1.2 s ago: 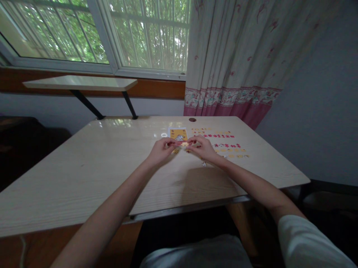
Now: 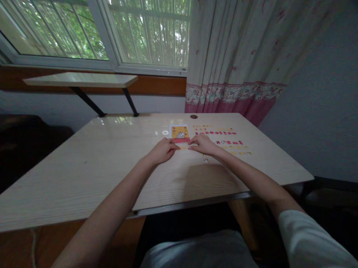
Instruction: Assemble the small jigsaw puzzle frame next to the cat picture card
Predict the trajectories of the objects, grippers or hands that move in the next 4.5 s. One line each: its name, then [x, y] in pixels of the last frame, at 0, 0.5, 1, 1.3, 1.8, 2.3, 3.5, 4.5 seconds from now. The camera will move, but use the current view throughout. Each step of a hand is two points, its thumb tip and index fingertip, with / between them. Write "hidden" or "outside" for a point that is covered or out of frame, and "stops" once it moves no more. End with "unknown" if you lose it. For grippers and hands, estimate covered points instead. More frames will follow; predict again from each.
left hand: [174, 150]/[181, 149] [174, 149]/[181, 148] [175, 150]/[182, 149] [175, 150]/[182, 150] [166, 145]/[169, 144] [167, 148]/[168, 145] [173, 151]/[173, 151] [173, 152]/[174, 151]

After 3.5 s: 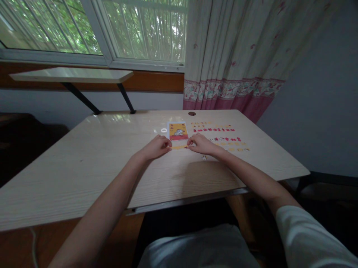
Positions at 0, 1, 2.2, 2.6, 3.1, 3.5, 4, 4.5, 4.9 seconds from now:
left hand: [171, 148]/[171, 148] [170, 149]/[171, 148] [165, 144]/[169, 145] [166, 145]/[166, 146] [167, 145]/[167, 146] [167, 144]/[172, 145] [167, 145]/[175, 147] [163, 144]/[171, 146] [163, 144]/[171, 146]
right hand: [189, 147]/[188, 146] [190, 148]/[188, 146] [194, 142]/[189, 144] [195, 143]/[188, 146] [194, 143]/[188, 146] stops

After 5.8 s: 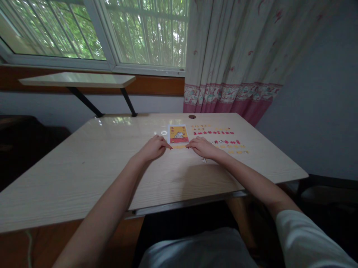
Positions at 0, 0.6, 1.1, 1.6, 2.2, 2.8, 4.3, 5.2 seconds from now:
small yellow puzzle piece with red mark: [195, 130] [195, 130] [194, 129] [194, 130] [182, 141] [179, 144] [170, 150] [170, 150]
left hand: [164, 146]/[172, 148] [163, 146]/[170, 147] [162, 146]/[168, 146] [162, 146]/[168, 146] [176, 146]/[177, 146] [177, 143]/[177, 145] [162, 152]/[168, 151] [162, 152]/[168, 151]
right hand: [192, 147]/[186, 147] [200, 133]/[198, 133] [196, 129]/[195, 128] [197, 130]/[197, 132] [185, 141]/[185, 141] [183, 143]/[182, 142] [173, 150]/[174, 150] [175, 151]/[172, 150]

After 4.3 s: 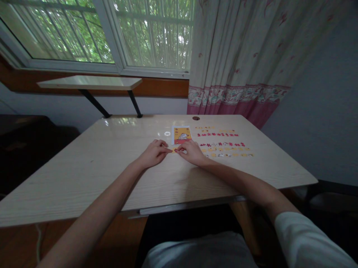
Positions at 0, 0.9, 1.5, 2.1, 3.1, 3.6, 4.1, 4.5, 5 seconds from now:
left hand: [166, 152]/[172, 152] [166, 153]/[173, 152] [166, 153]/[174, 151] [168, 153]/[174, 152] [166, 153]/[173, 151] [170, 153]/[172, 152] [173, 153]/[174, 152] [173, 153]/[173, 153] [167, 150]/[174, 149]

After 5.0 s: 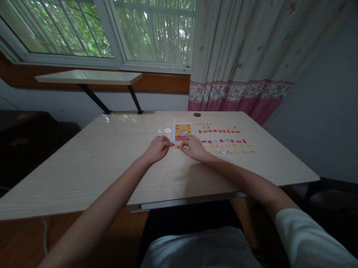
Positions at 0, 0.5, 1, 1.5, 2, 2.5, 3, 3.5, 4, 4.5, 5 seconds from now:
right hand: [181, 147]/[181, 148] [179, 147]/[179, 145] [179, 148]/[177, 148] [179, 148]/[177, 148] [180, 147]/[178, 147] [196, 142]/[193, 142] [195, 145]/[194, 145] [196, 144]/[194, 143] [196, 144]/[195, 145] [196, 145]/[195, 145] [211, 127]/[212, 128]

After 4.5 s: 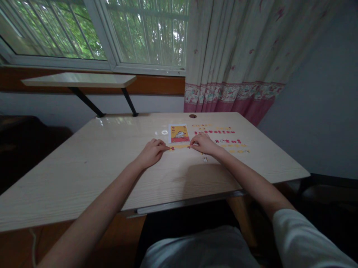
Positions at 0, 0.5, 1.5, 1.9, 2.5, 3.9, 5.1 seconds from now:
small yellow puzzle piece with red mark: [204, 129] [204, 129] [206, 128] [203, 129] [189, 145] [189, 148] [189, 148]
left hand: [162, 150]/[170, 149] [162, 149]/[169, 148] [162, 149]/[168, 148] [163, 149]/[170, 148] [185, 145]/[185, 148] [179, 151]/[182, 148] [183, 152]/[188, 149]
right hand: [192, 146]/[191, 146] [207, 128]/[208, 129] [208, 130]/[208, 130] [204, 130]/[203, 129] [191, 146]/[190, 145] [192, 150]/[192, 148] [193, 149]/[189, 149]

